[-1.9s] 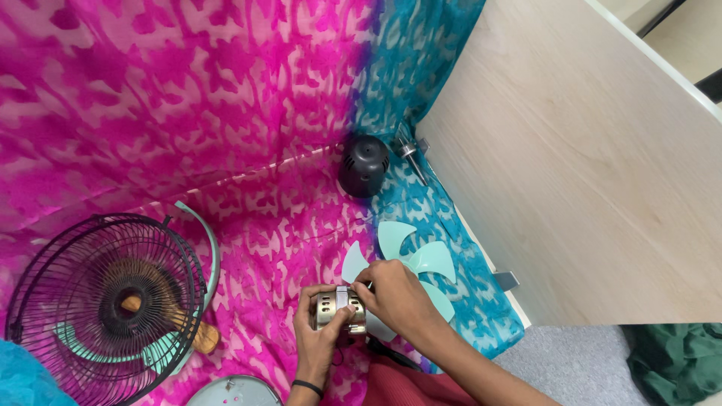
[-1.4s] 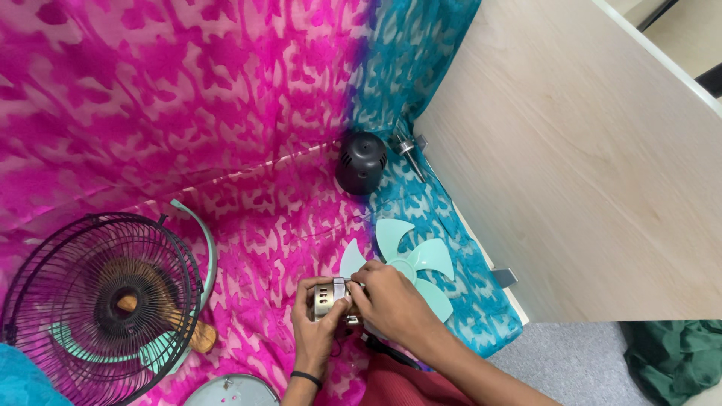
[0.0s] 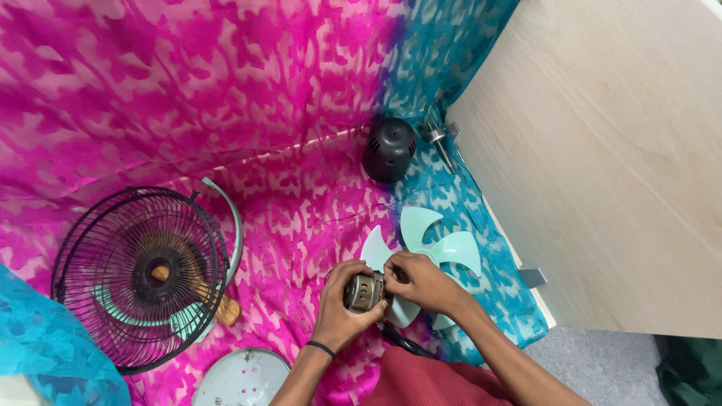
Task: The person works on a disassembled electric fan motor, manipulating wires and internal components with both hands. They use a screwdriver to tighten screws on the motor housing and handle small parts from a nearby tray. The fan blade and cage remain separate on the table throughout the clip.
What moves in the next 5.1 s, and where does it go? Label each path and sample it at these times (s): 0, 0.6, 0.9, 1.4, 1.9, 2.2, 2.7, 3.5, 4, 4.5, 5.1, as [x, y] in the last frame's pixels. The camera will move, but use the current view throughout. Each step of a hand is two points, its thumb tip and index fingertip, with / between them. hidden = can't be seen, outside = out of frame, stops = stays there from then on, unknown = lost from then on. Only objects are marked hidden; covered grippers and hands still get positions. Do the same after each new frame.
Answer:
metal fan motor: [364, 292] [373, 287] [375, 288] [375, 286] [374, 286] [374, 286] [376, 284] [375, 285] [376, 280] [378, 275] [380, 276]
left hand: [381, 304]/[366, 270] [390, 301]/[367, 262] [391, 303]/[366, 268] [391, 299]/[367, 266] [391, 296]/[366, 267] [389, 296]/[367, 267] [391, 295]/[367, 266] [385, 293]/[365, 267] [386, 282]/[365, 264] [385, 280]/[366, 260] [380, 281]/[368, 259]
right hand: [388, 282]/[394, 278] [387, 277]/[395, 275] [390, 278]/[393, 277] [394, 279]/[386, 273] [396, 286]/[389, 276] [393, 289]/[388, 278] [392, 281]/[389, 274] [390, 301]/[388, 276] [390, 290]/[387, 271] [389, 286]/[390, 262] [385, 287]/[394, 266]

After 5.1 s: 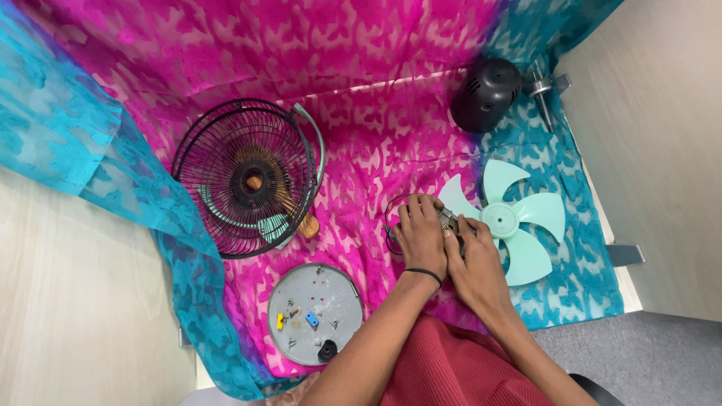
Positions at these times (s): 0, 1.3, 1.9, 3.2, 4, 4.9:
right hand: [450, 233]/[461, 217] [455, 219]/[453, 208] [458, 217]/[458, 210] [464, 243]/[458, 212] [465, 249]/[461, 211] [463, 241]/[458, 214]

